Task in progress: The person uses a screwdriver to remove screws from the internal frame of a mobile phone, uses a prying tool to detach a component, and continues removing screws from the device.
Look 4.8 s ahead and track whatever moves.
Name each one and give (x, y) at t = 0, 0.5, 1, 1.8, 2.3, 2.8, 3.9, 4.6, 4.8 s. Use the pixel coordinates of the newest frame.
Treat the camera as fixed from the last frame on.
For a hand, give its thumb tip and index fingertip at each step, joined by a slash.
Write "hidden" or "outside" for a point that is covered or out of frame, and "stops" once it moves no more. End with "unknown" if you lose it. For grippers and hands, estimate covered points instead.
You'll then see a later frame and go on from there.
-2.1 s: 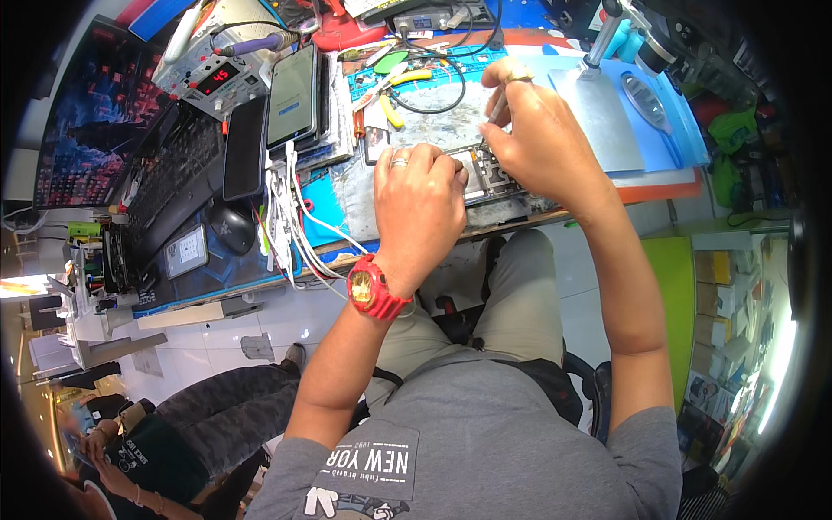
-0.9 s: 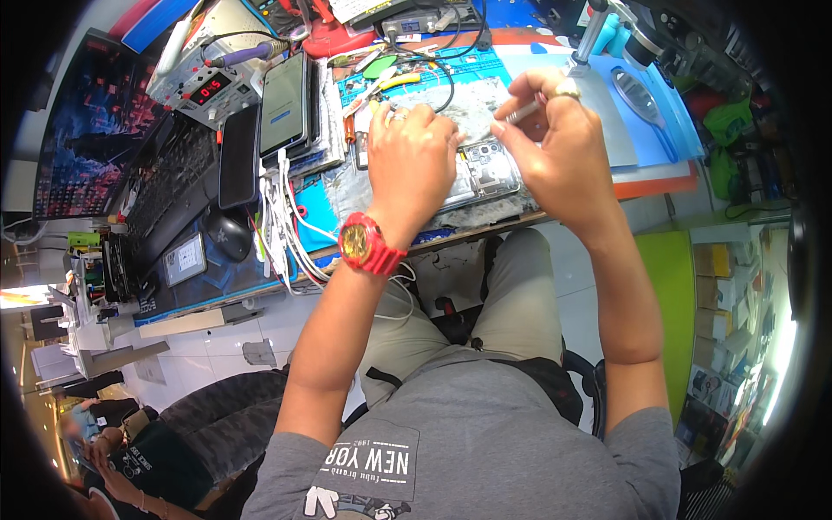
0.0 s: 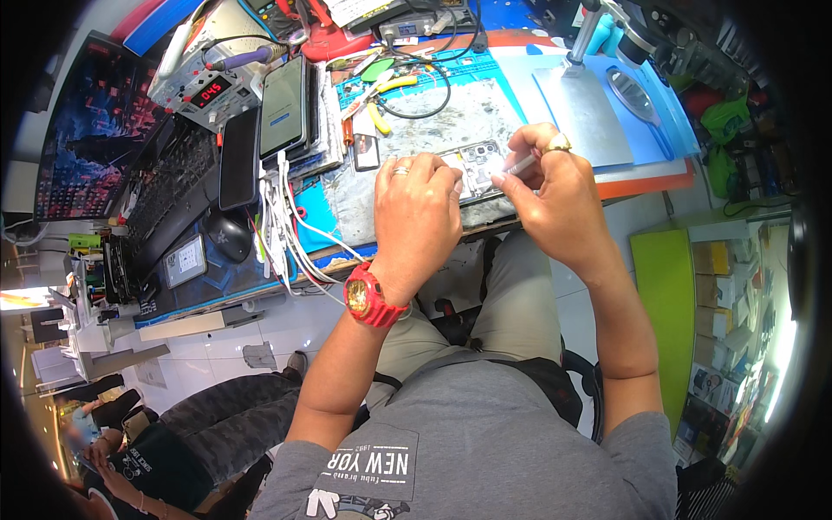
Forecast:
silver precision screwdriver: (521, 164) (522, 164) (503, 169) stops
left hand: (455, 188)/(455, 181) (453, 188)/(455, 182) (445, 224)/(444, 189) (438, 211)/(439, 189) (448, 210)/(441, 200) (437, 208)/(437, 202) (412, 209)/(421, 203) stops
right hand: (503, 175)/(510, 146) (503, 174)/(512, 145) (485, 177)/(493, 156) (486, 178)/(502, 145) (487, 178)/(501, 148) (485, 179)/(501, 147) (490, 176)/(501, 149) (492, 179)/(493, 146) (491, 179)/(492, 145)

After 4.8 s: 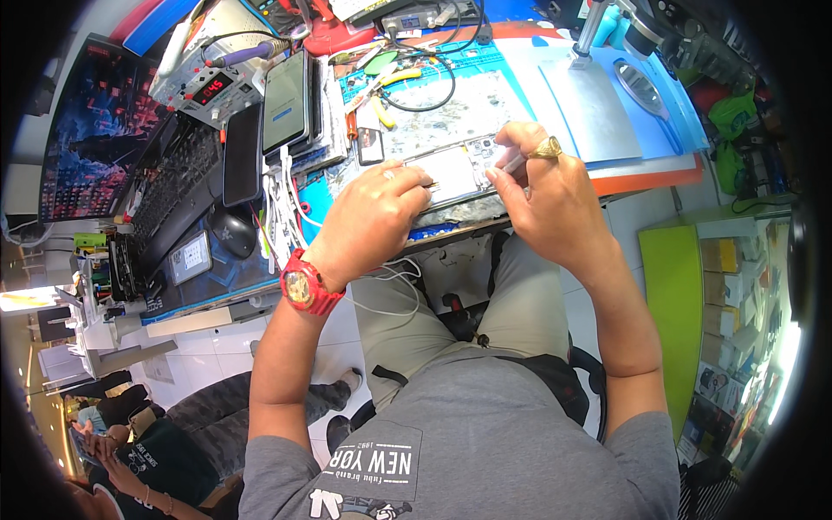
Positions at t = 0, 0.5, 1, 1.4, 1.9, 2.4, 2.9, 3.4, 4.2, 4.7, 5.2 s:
left hand: (415, 207)/(423, 201) (411, 209)/(418, 203) (399, 215)/(405, 211) (402, 209)/(403, 211) (416, 202)/(416, 202) (446, 189)/(449, 190) (460, 187)/(450, 186) (466, 184)/(451, 180) (463, 206)/(462, 185) stops

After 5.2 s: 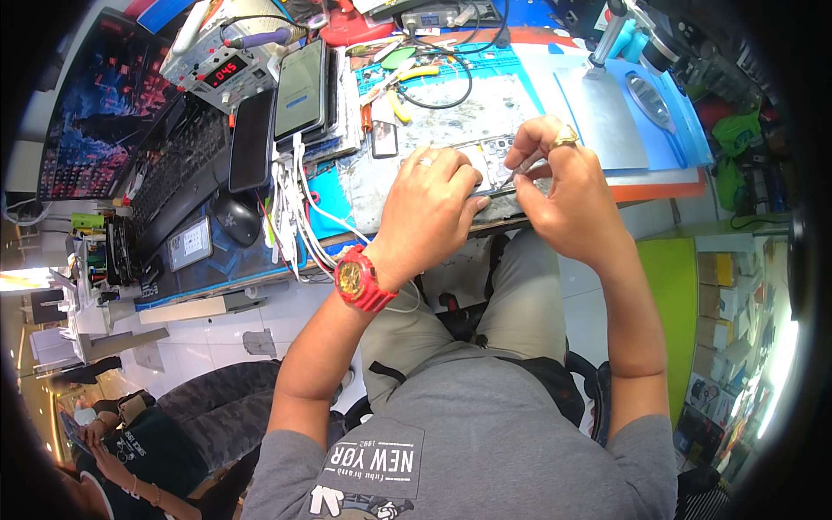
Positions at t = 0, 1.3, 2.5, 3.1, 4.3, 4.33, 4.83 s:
silver precision screwdriver: (528, 162) (569, 134) (546, 130) (542, 124) (536, 122) (539, 116) (528, 132)
left hand: (480, 201)/(475, 185) (470, 149)/(463, 145) (458, 139)/(452, 133) (479, 182)/(474, 173) stops
right hand: (512, 173)/(524, 143) (547, 143)/(562, 106) (527, 140)/(530, 113) (524, 135)/(529, 117) (515, 125)/(523, 113) (520, 121)/(528, 111) (516, 146)/(514, 127)

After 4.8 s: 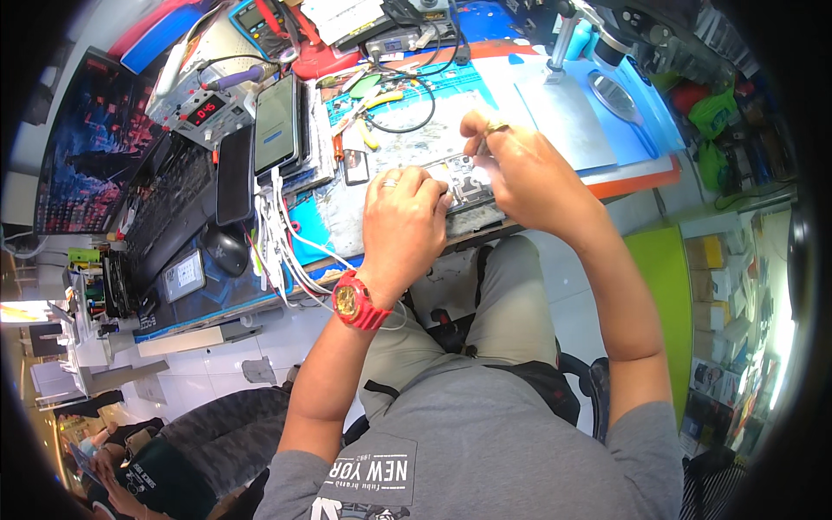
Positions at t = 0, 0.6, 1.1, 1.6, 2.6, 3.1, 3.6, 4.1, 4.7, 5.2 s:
opened smartphone: (454, 186) (454, 186) (454, 186) (454, 186) (454, 186) (448, 178) (471, 249) (458, 314) stops
silver precision screwdriver: (481, 147) (498, 128) (500, 126) (501, 128) (645, 129) (608, 116) (605, 127) stops
left hand: (447, 198)/(441, 193) (446, 199)/(442, 193) (450, 191)/(446, 183) (461, 183)/(455, 172) (438, 218)/(417, 163) (431, 224)/(399, 171) (464, 267)/(459, 241) (439, 307)/(452, 289) stops
right hand: (478, 161)/(474, 142) (478, 142)/(488, 115) (481, 143)/(493, 113) (488, 140)/(492, 113) (635, 117)/(636, 116) (613, 138)/(616, 129) (479, 272)/(511, 193) (476, 312)/(485, 239) (478, 317)/(486, 247) (477, 314)/(486, 248)

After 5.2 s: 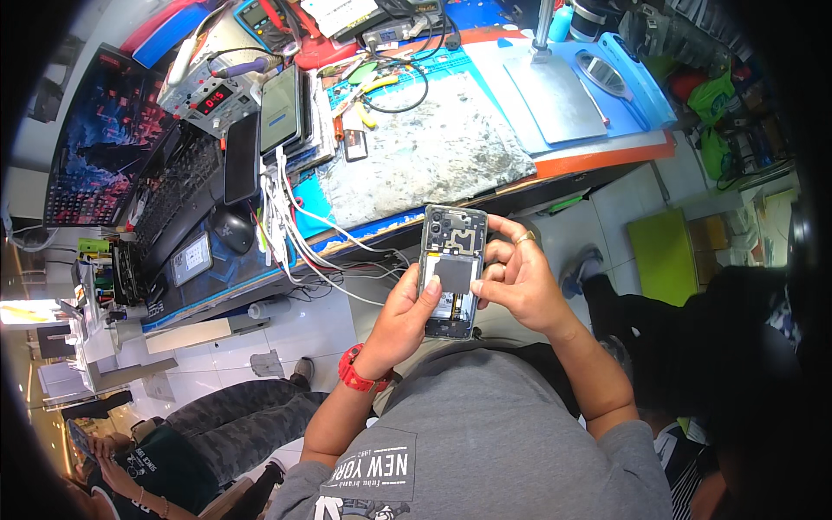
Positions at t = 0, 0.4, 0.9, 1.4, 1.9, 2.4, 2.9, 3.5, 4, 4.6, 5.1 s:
opened smartphone: (451, 272) (450, 265) (450, 263) (448, 277) (453, 294) (456, 301) (447, 295) (391, 307) (419, 298) stops
black motherboard cover with charging coil: (456, 252) (456, 252) (456, 252) (454, 255) (460, 257) (488, 232) (504, 195) (411, 134) stops
left hand: (436, 278)/(453, 262) (446, 287)/(453, 258) (448, 291)/(444, 252) (449, 284)/(444, 276) (453, 304)/(460, 268) (463, 319)/(467, 268) (469, 339)/(460, 279) (434, 343)/(419, 261) (458, 337)/(440, 269) stops
right hand: (474, 282)/(482, 220) (467, 296)/(474, 230) (467, 292)/(480, 229) (471, 284)/(465, 268) (475, 265)/(477, 260) (499, 229)/(505, 224) (529, 180)/(523, 182) (443, 176)/(447, 145) (442, 298)/(442, 289) stops

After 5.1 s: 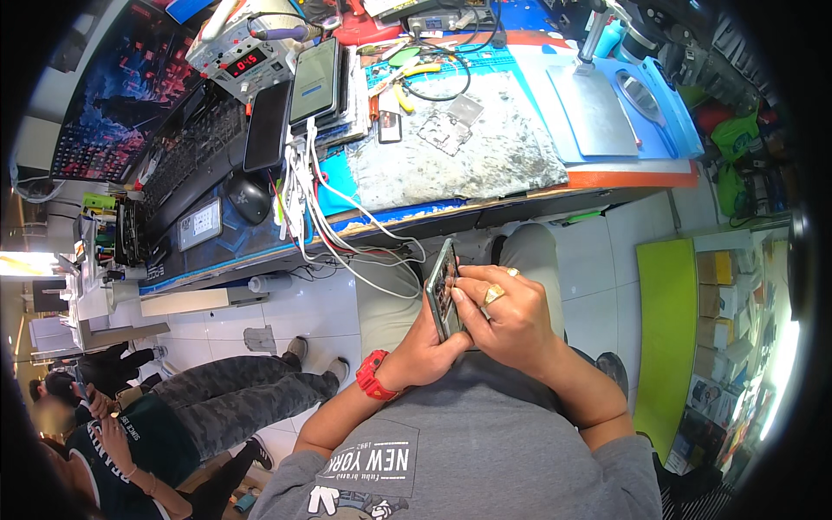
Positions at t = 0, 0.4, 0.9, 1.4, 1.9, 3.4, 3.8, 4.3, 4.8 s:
opened smartphone: (442, 291) (445, 290) (443, 291) (443, 291) (439, 291) (431, 217) (430, 207) (442, 184) (435, 177)
black motherboard cover with charging coil: (450, 123) (450, 123) (450, 123) (450, 123) (450, 123) (450, 123) (437, 128) (450, 96) hidden
left hand: (469, 333)/(459, 264) (468, 327)/(461, 265) (470, 332)/(455, 263) (473, 329)/(459, 267) (469, 330)/(455, 263) (434, 215)/(458, 208) (436, 208)/(452, 200) (447, 186)/(472, 182) (423, 185)/(452, 194)
right hand: (460, 293)/(458, 283) (459, 296)/(461, 284) (459, 292)/(458, 282) (457, 296)/(460, 282) (458, 295)/(460, 281) (489, 204)/(494, 179) (453, 150)/(438, 111) (459, 102)/(456, 81) (402, 72)/(405, 54)

